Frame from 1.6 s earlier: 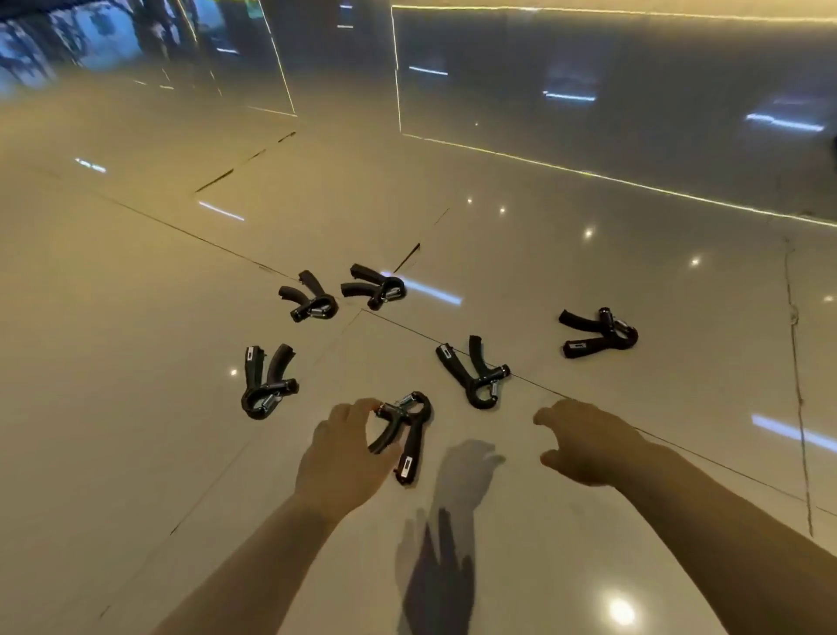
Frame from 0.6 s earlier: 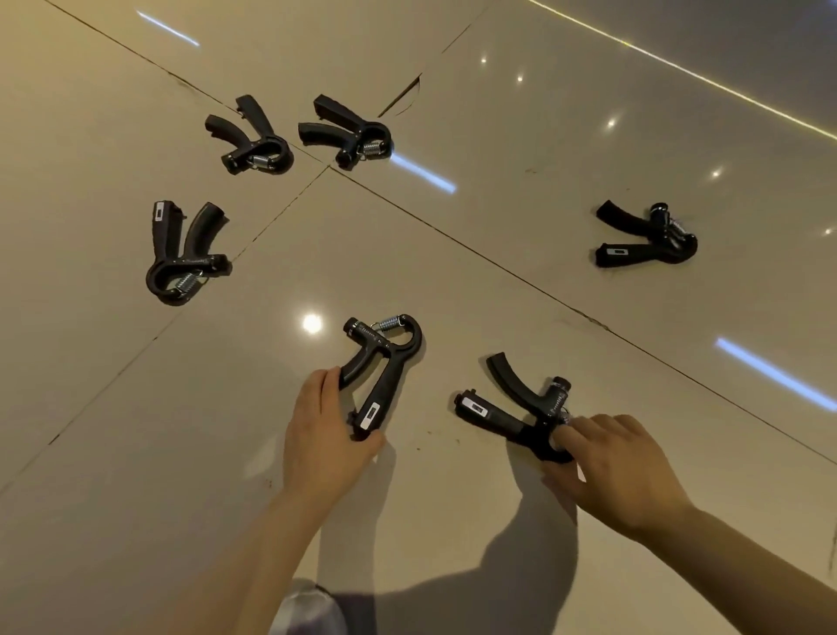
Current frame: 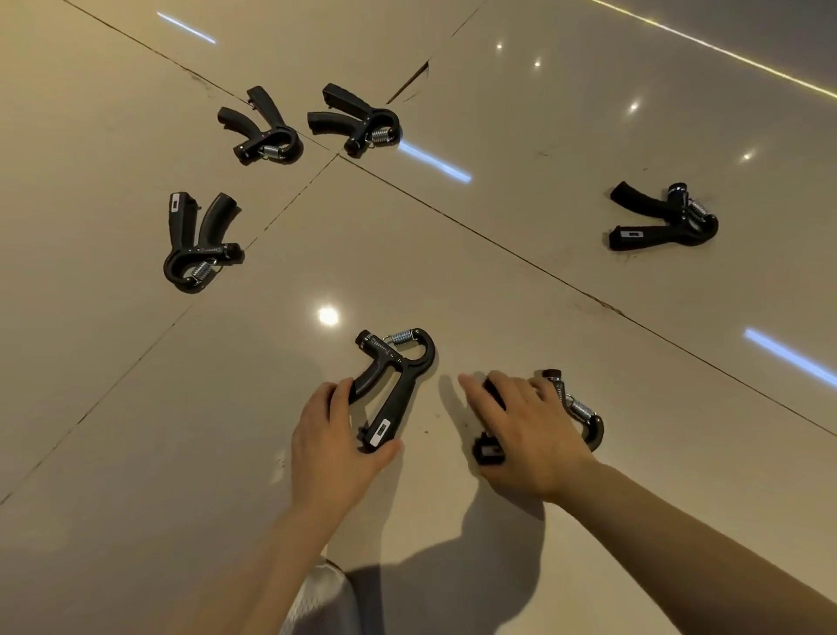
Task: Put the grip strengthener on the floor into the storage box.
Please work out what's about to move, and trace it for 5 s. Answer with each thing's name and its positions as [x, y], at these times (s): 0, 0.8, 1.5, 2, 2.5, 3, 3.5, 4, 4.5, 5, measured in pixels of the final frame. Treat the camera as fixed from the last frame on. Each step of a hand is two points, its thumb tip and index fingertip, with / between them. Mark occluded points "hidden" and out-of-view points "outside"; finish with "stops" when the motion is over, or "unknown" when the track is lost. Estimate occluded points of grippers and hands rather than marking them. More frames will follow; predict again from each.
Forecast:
black grip strengthener: [392, 380] [395, 388] [431, 535] outside hidden hidden hidden hidden hidden hidden
black grip strengthener: [543, 419] [602, 463] [649, 615] outside hidden hidden hidden hidden hidden hidden
left hand: [398, 442]/[348, 381] [400, 456]/[351, 390] [394, 621]/[382, 524] outside unknown
right hand: [474, 459]/[463, 373] [569, 518]/[650, 451] outside/[678, 541] outside unknown

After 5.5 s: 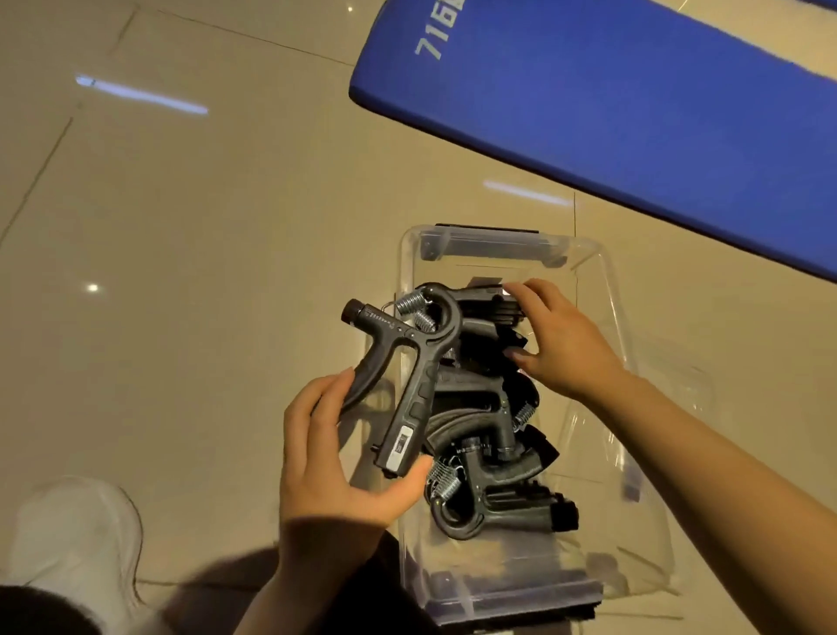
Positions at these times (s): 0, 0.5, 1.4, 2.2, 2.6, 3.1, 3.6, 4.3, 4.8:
black grip strengthener: [408, 367] [425, 358] [448, 350] [545, 311] [505, 448] [487, 485] stops
left hand: [428, 469]/[360, 365] [442, 455]/[373, 352] [483, 451]/[391, 335] [450, 403]/[408, 328] [442, 360]/[431, 302] [455, 367]/[444, 309] [454, 369]/[442, 307] [454, 377]/[441, 300] [457, 413]/[470, 309]
right hand: [502, 351]/[505, 280] [489, 345]/[509, 280] [506, 338]/[507, 315] [555, 353]/[607, 284] [546, 521]/[508, 478] [542, 547]/[511, 461] [505, 523]/[491, 470] [581, 528]/[558, 505] [573, 528]/[562, 510]

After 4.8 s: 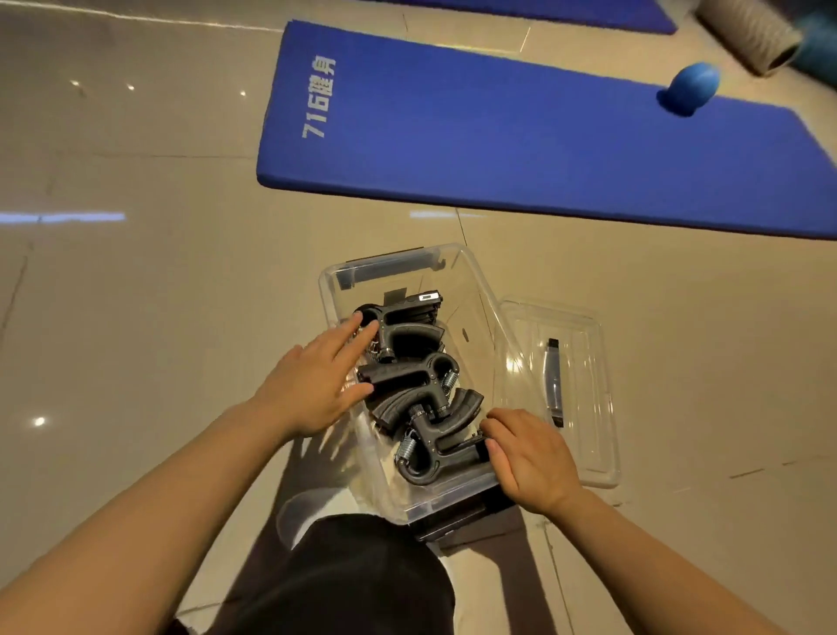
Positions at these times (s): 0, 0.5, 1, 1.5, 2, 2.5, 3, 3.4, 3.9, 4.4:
left hand: [380, 381]/[370, 313] outside unknown
right hand: [487, 441]/[484, 436] [81, 434]/[105, 418] unknown

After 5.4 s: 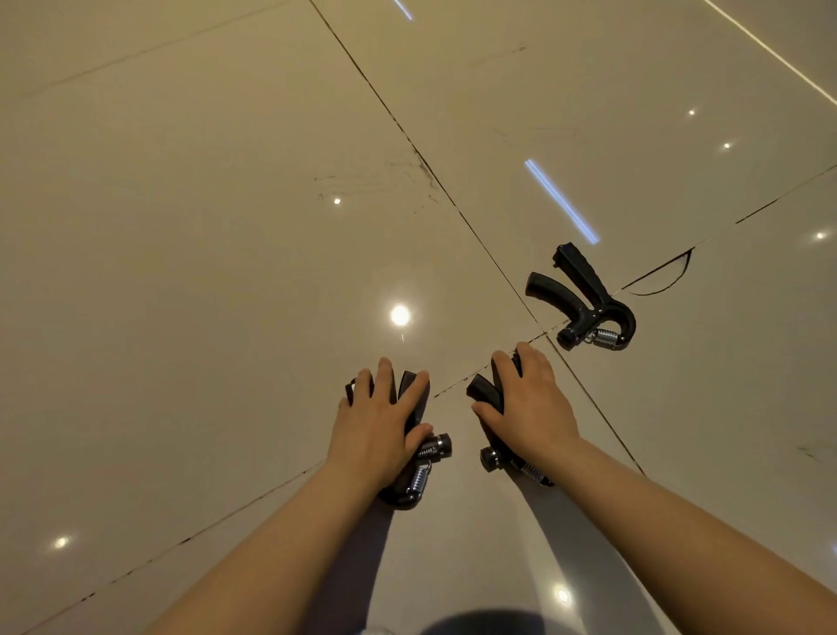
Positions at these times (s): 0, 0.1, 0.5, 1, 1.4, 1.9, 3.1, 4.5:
black grip strengthener: [403, 445] [401, 449] [412, 478] [418, 481] [436, 564] hidden hidden hidden
black grip strengthener: [507, 416] [508, 420] [519, 425] [525, 429] [607, 538] hidden hidden hidden
left hand: [430, 417]/[422, 361] [428, 419]/[415, 365] [399, 451]/[371, 417] [398, 519]/[401, 452] outside/[440, 552] unknown
right hand: [474, 396]/[493, 350] [474, 400]/[494, 352] [481, 405]/[502, 332] [493, 422]/[513, 332] [575, 555]/[609, 436] unknown

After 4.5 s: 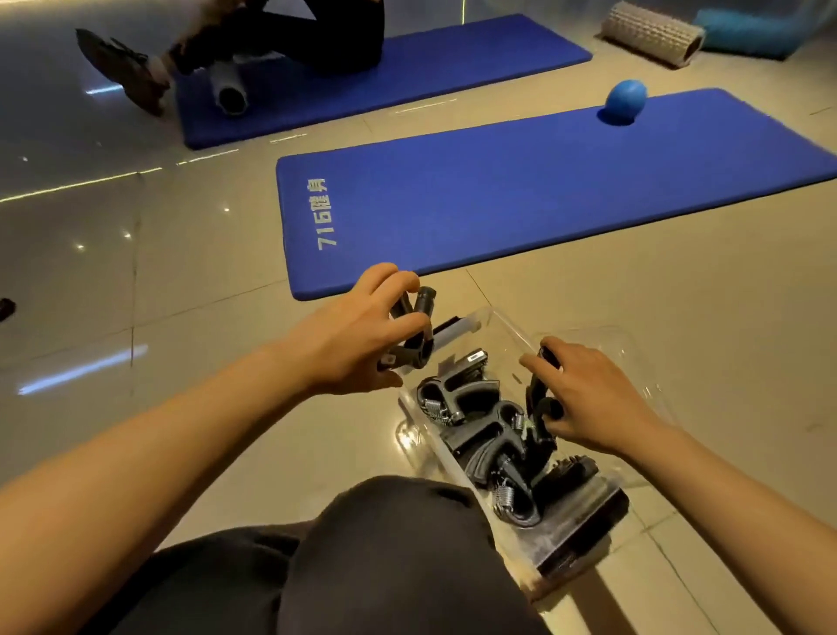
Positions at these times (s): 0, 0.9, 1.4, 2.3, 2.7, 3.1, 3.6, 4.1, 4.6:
black grip strengthener: [411, 334] [417, 377] [421, 372] [419, 371] [429, 348] [454, 343] [443, 382] stops
black grip strengthener: [540, 403] [482, 415] [474, 428] [480, 433] stops
left hand: [390, 389]/[419, 323] [420, 412]/[390, 369] [425, 406]/[395, 367] [420, 410]/[396, 366] [437, 383]/[409, 345] [461, 404]/[444, 357] [432, 417]/[404, 347] stops
right hand: [549, 433]/[531, 368] [490, 471]/[477, 418] [479, 469]/[456, 405] [455, 418]/[467, 388] [432, 375]/[443, 358] [484, 357]/[489, 323] [474, 367]/[445, 357] [472, 391]/[457, 353] [476, 390]/[472, 351]

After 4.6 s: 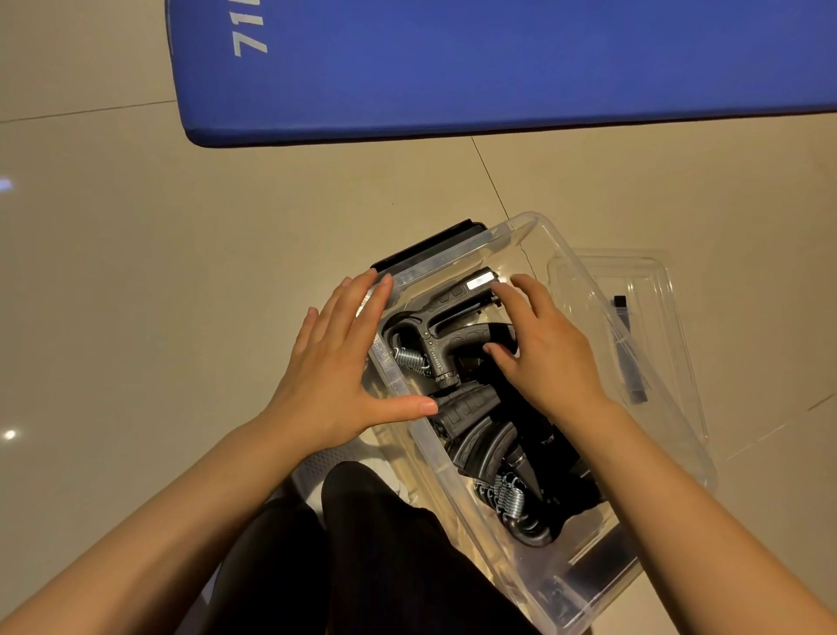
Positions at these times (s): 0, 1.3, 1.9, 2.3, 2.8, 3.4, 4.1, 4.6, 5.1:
black grip strengthener: [445, 331] [466, 343] hidden hidden hidden hidden hidden hidden hidden
left hand: [437, 407]/[388, 272] [415, 411]/[390, 280] unknown
right hand: [490, 345]/[494, 284] [540, 520]/[538, 434] unknown

